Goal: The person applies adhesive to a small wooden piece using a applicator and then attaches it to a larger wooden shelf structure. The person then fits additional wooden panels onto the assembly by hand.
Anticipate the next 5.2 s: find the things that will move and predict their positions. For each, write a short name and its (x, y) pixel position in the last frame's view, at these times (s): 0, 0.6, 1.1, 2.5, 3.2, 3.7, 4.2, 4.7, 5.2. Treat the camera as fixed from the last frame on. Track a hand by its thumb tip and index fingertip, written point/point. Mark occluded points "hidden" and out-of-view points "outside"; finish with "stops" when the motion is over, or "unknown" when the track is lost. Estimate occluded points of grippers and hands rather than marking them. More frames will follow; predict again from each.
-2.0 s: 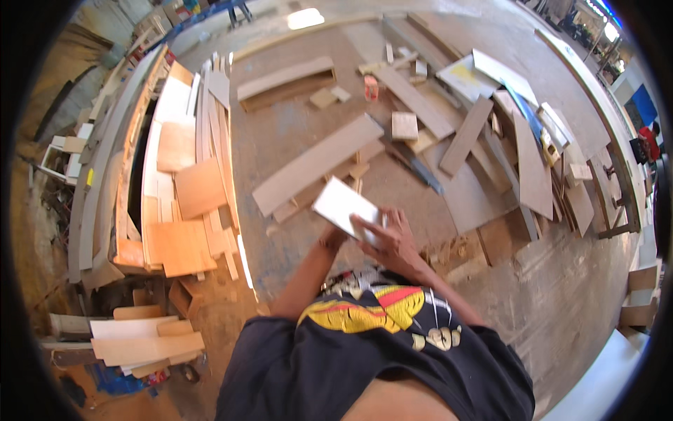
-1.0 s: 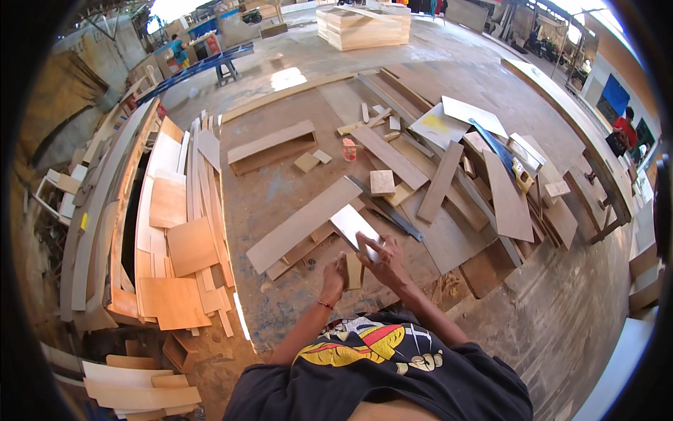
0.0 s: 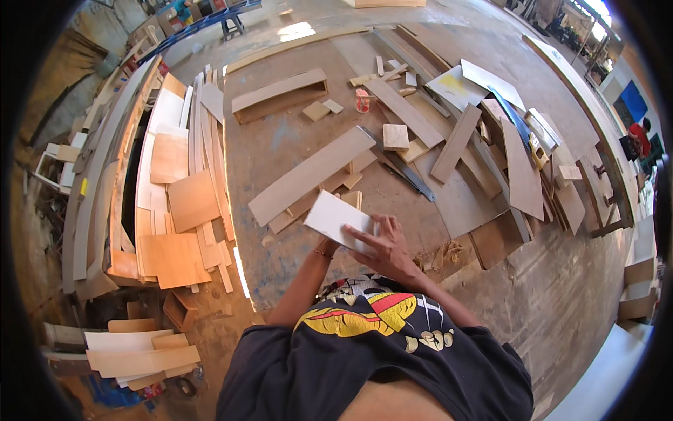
white rectangular sanding block: (343, 223) (364, 179) (371, 181) (349, 221) (361, 202) (345, 219) (363, 204) (366, 188) (370, 180)
small plywood piece: (353, 202) (360, 220) (362, 222) (361, 206) (358, 233) (355, 201) (360, 231) (361, 224) (363, 223)
left hand: (339, 201)/(351, 198) (357, 201)/(362, 202) (357, 203)/(365, 209) (349, 206)/(361, 205) (362, 212)/(370, 212) (352, 205)/(364, 208) (354, 208)/(361, 209) (360, 207)/(367, 210) (360, 208)/(366, 211)
right hand: (357, 247)/(351, 223) (365, 212)/(366, 186) (370, 212)/(372, 187) (361, 246)/(356, 222) (368, 231)/(369, 207) (360, 243)/(356, 219) (363, 234)/(364, 209) (368, 221)/(370, 196) (369, 210)/(372, 184)

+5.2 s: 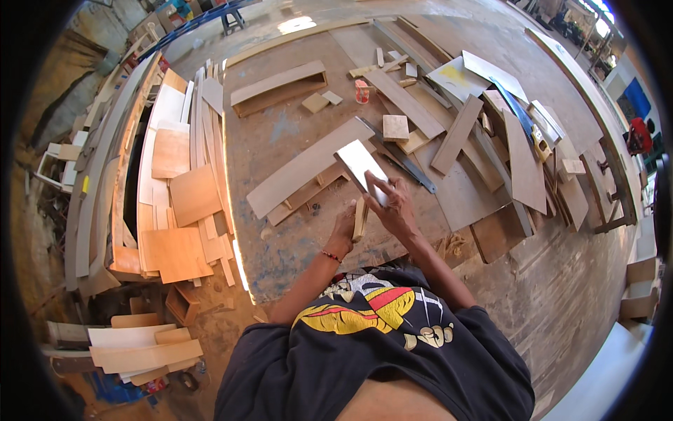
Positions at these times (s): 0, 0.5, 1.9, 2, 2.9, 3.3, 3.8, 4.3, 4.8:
white rectangular sanding block: (365, 174) (363, 174) (340, 207) (338, 216) (341, 206) (335, 212) (347, 192) (360, 171) (367, 169)
small plywood piece: (360, 218) (359, 218) (359, 194) (354, 197) (357, 191) (349, 189) (353, 201) (358, 213) (361, 211)
left hand: (356, 202)/(363, 206) (355, 200)/(364, 203) (340, 195)/(351, 192) (336, 198)/(349, 193) (343, 198)/(359, 198) (342, 194)/(357, 200) (347, 193)/(359, 194) (345, 189)/(359, 193) (345, 186)/(360, 193)
right hand: (364, 204)/(367, 178) (364, 210)/(365, 184) (354, 232)/(348, 206) (353, 241)/(344, 216) (352, 233)/(349, 206) (349, 236)/(346, 209) (355, 224)/(356, 196) (358, 204)/(362, 179) (360, 198)/(369, 173)

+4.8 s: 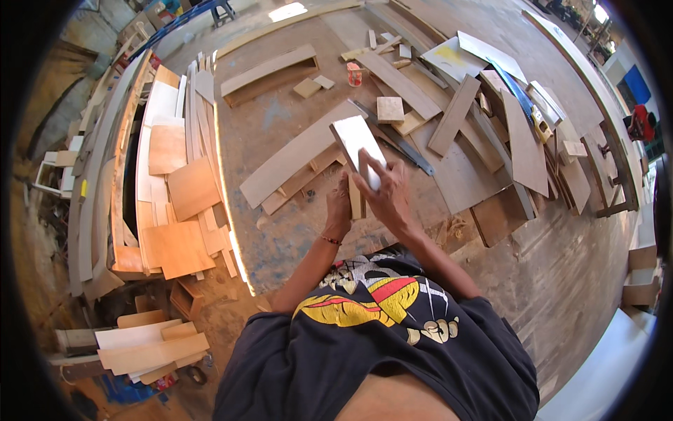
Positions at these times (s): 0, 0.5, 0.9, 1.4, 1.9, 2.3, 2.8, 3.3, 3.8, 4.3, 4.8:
white rectangular sanding block: (361, 153) (354, 172) (357, 163) (347, 181) (380, 155) (378, 169) (378, 162) (368, 185) (367, 179) (381, 171) (386, 179)
small plywood piece: (357, 197) (346, 198) (349, 194) (350, 193) (351, 193) (362, 193) (365, 201) (378, 218) (379, 216) (358, 192) (358, 200)
left hand: (340, 172)/(356, 178) (334, 167)/(349, 171) (337, 171)/(351, 175) (334, 172)/(346, 174) (337, 173)/(350, 179) (369, 196)/(366, 179) (373, 216)/(363, 178) (381, 223)/(377, 194) (376, 222)/(375, 195) (366, 199)/(348, 172) (369, 214)/(366, 183)
right hand: (354, 183)/(363, 157) (353, 200)/(360, 173) (351, 191)/(360, 164) (349, 209)/(354, 179) (379, 159)/(379, 143) (385, 173)/(377, 156) (385, 183)/(384, 160) (378, 210)/(377, 186) (373, 203)/(374, 182) (388, 198)/(385, 183) (382, 193)/(396, 176)

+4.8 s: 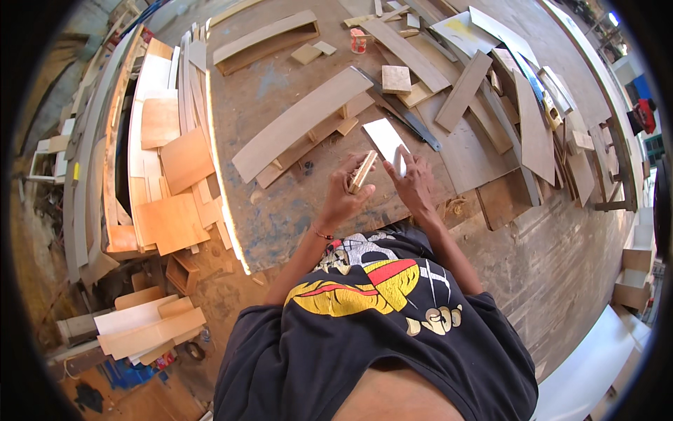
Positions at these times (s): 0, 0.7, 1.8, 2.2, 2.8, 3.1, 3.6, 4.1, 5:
white rectangular sanding block: (391, 151) (382, 165) (382, 165) (385, 168) (362, 171) (353, 171) (360, 173) (363, 153) (355, 162)
small plywood piece: (362, 173) (371, 196) (374, 213) (365, 190) (350, 178) hidden hidden hidden hidden
left hand: (373, 188)/(371, 155) (371, 215)/(389, 188) (367, 230)/(383, 203) (377, 212)/(380, 182) (357, 187)/(345, 161) (360, 189)/(351, 170) (361, 190)/(350, 167) (367, 190)/(359, 166) (359, 187)/(349, 165)
right hand: (386, 166)/(402, 148) (367, 174)/(367, 179) (361, 193)/(366, 200) (378, 176)/(386, 153) (368, 191)/(365, 166) (357, 192)/(353, 168) (365, 188)/(364, 167) (364, 173)/(363, 154) (358, 179)/(356, 158)

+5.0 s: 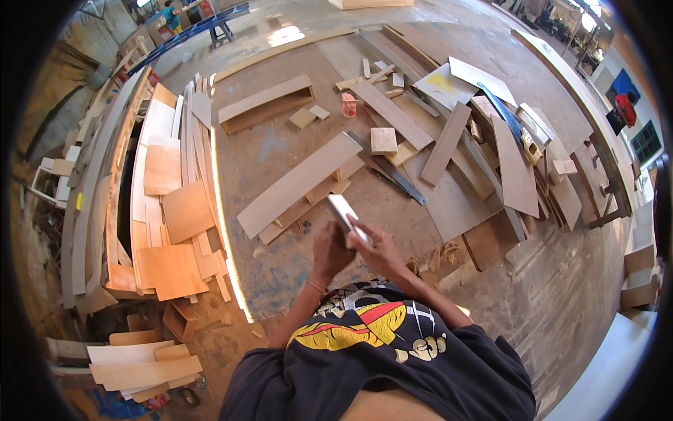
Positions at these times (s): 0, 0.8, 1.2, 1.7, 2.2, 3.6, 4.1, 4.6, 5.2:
white rectangular sanding block: (348, 221) (342, 216) (334, 226) (347, 204) (343, 215) (370, 207) (368, 219) (364, 217) (361, 219)
right hand: (351, 236)/(349, 217) (349, 234)/(347, 214) (341, 239)/(337, 218) (351, 221)/(348, 202) (350, 238)/(346, 216) (359, 208)/(381, 198) (359, 222)/(380, 210) (355, 221)/(378, 211) (352, 223)/(376, 213)

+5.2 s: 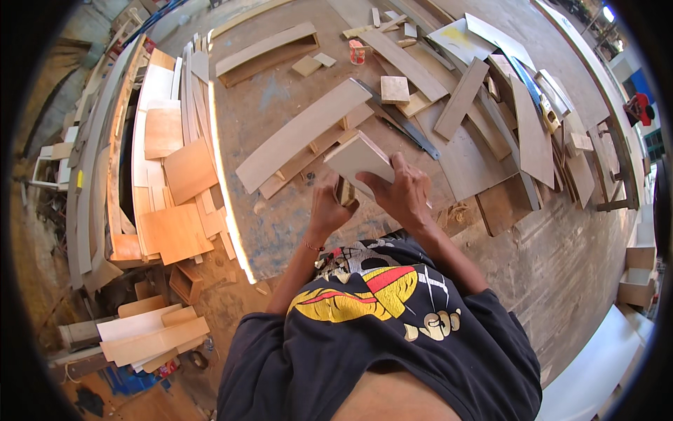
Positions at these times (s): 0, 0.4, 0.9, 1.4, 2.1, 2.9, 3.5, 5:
white rectangular sanding block: (370, 169) (368, 171) (378, 148) (363, 176) (364, 193) (397, 187) (386, 200) (400, 180)
small plywood piece: (345, 191) (343, 193) (359, 195) (340, 192) (349, 187) (359, 182) (365, 183) (358, 181)
left hand: (355, 198)/(348, 173) (353, 200)/(348, 170) (363, 208)/(359, 173) (348, 200)/(343, 170) (355, 195)/(342, 169) (355, 192)/(350, 183) (354, 189)/(349, 181) (364, 185)/(355, 179)
right hand: (359, 174)/(386, 164) (359, 171)/(386, 163) (367, 148)/(392, 141) (355, 178)/(381, 165) (357, 188)/(380, 176) (390, 175)/(407, 174) (378, 188)/(395, 189) (393, 168)/(409, 170)

